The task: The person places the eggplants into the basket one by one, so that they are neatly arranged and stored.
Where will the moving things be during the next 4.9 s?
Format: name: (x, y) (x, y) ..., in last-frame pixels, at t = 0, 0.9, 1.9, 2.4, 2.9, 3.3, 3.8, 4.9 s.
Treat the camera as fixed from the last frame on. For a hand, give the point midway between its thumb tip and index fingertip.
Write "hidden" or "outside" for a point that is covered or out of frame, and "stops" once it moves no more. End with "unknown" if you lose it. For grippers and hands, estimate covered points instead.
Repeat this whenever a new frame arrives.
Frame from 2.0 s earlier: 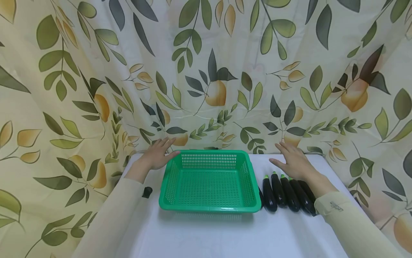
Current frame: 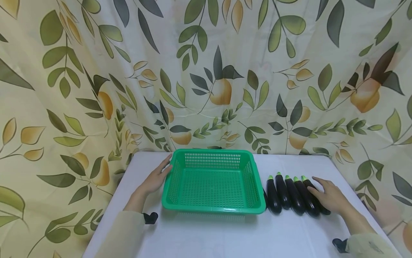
dark purple eggplant with green stem: (317, 196) (316, 196) (316, 196) (317, 195) (317, 194) (317, 191) (311, 185) (294, 177)
left hand: (179, 159) (177, 166) (176, 171) (174, 173) (174, 175) unknown
right hand: (318, 181) (322, 187) (322, 187) (323, 186) (325, 186) (325, 184) (318, 178) (301, 170)

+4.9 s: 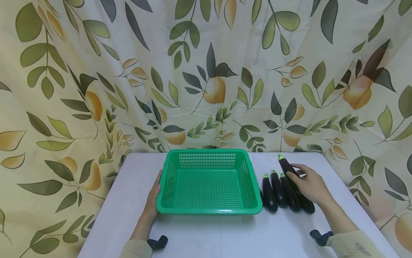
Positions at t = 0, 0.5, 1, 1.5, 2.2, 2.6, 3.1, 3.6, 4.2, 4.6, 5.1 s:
dark purple eggplant with green stem: (290, 176) (283, 173) (274, 172) (264, 171) (254, 170) (249, 169) (246, 171) (242, 173) (238, 177) (236, 179) (235, 182)
right hand: (296, 168) (288, 167) (279, 165) (270, 163) (259, 162) (252, 163) (246, 164) (242, 167) (238, 170) (235, 173) (234, 176)

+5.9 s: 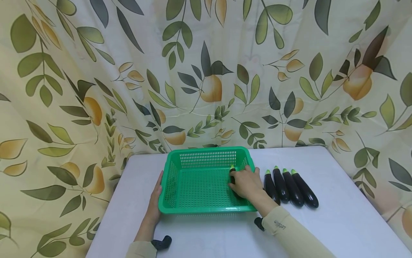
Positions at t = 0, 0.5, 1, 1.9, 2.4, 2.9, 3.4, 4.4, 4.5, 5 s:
right hand: (236, 179) (236, 181) (236, 182) (239, 174) (243, 168) (261, 161) (275, 162) (295, 169) (298, 170) (306, 176)

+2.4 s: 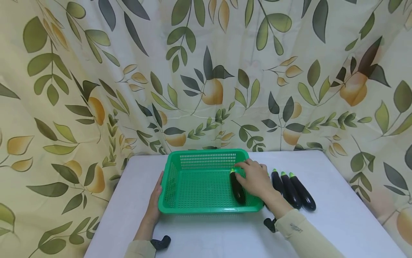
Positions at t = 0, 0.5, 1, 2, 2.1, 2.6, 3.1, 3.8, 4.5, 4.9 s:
right hand: (242, 170) (260, 163) (273, 164) (293, 171) (296, 173) (304, 178) (307, 181) (308, 182) (309, 180) (305, 177)

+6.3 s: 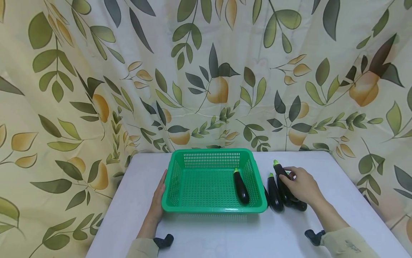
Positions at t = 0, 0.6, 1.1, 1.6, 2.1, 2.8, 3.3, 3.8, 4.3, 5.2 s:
dark purple eggplant with green stem: (285, 181) (275, 177) (268, 174) (262, 172) (254, 171) (245, 175) (240, 177) (237, 179) (234, 181) (232, 184)
right hand: (289, 172) (280, 168) (273, 164) (265, 161) (256, 162) (246, 165) (241, 168) (238, 170) (236, 171) (232, 176)

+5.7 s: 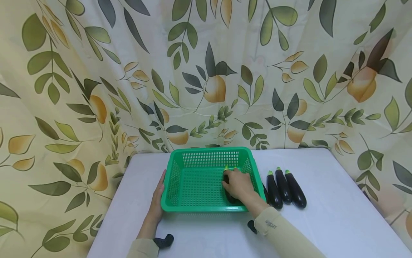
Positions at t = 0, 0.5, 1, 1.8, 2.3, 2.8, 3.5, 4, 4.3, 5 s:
right hand: (230, 178) (230, 179) (231, 180) (232, 178) (235, 176) (238, 173) (252, 166) (264, 164) (272, 167) (296, 176)

